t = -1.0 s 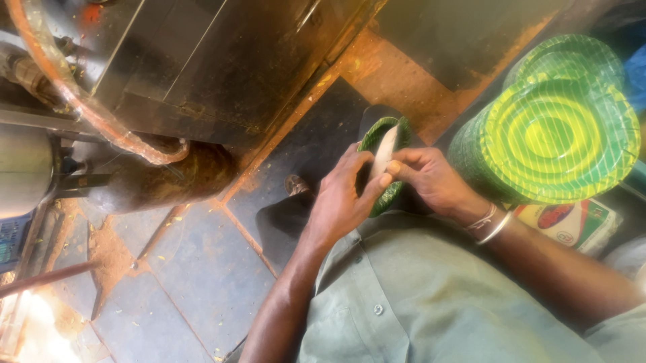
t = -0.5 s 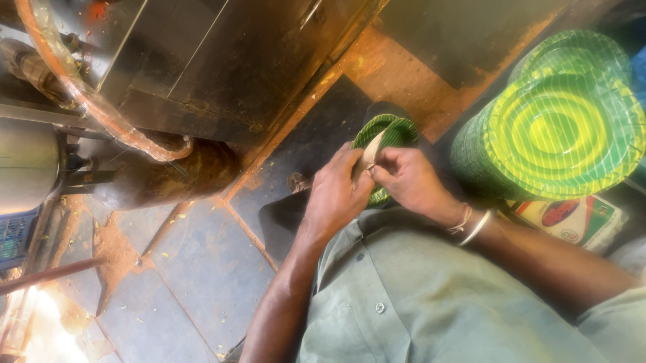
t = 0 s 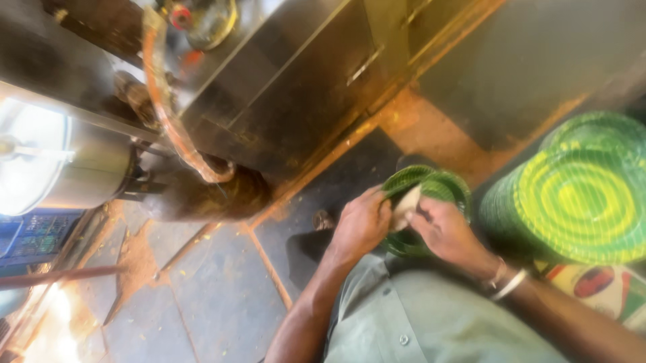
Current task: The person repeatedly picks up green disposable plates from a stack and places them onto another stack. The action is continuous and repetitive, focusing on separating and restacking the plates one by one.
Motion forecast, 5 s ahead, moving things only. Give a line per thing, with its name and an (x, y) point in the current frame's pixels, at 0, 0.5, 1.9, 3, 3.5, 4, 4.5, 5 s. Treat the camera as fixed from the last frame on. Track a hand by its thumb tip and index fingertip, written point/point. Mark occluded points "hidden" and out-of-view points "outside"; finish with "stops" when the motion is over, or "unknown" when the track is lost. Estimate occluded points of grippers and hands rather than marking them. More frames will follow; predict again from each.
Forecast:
green paper plate with beige underside: (409, 207) outside (588, 186) (588, 186) hidden hidden hidden hidden
green paper plate with beige underside: hidden (359, 172) (427, 184) (444, 184) (538, 189) (633, 183) (583, 203) (589, 215)
small bunch of green paper plates: (428, 210) (358, 174) (422, 189) (438, 189) (369, 160) (574, 202) hidden hidden
left hand: (382, 204)/(381, 197) (335, 171)/(331, 173) (408, 207)/(415, 185) (408, 216)/(405, 182) (336, 170)/(330, 140) (526, 171)/(518, 137) (552, 175)/(531, 142) (531, 267)/(549, 184)
right hand: (409, 216)/(402, 213) (644, 232)/(633, 218) (436, 187)/(414, 188) (412, 213)/(406, 214) (565, 226)/(558, 229) (620, 229)/(631, 233) (637, 191)/outside (617, 208)/outside

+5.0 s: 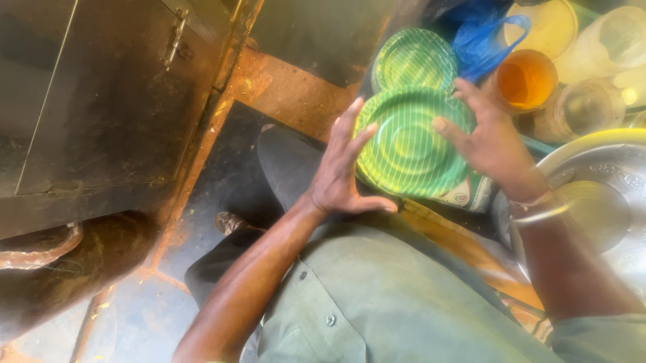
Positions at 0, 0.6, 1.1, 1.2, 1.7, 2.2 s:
green paper plate with beige underside: (414, 141) (394, 152) stops
left hand: (391, 206)/(373, 125) (374, 150)/(365, 109) (366, 163)/(365, 119) (367, 163)/(366, 119) (375, 154)/(361, 111) (295, 205)/(280, 180)
right hand: (433, 123)/(457, 84) (387, 153)/(405, 94) (374, 170)/(388, 122) (374, 169)/(387, 122) (390, 141)/(395, 104) (371, 82)/(415, 87)

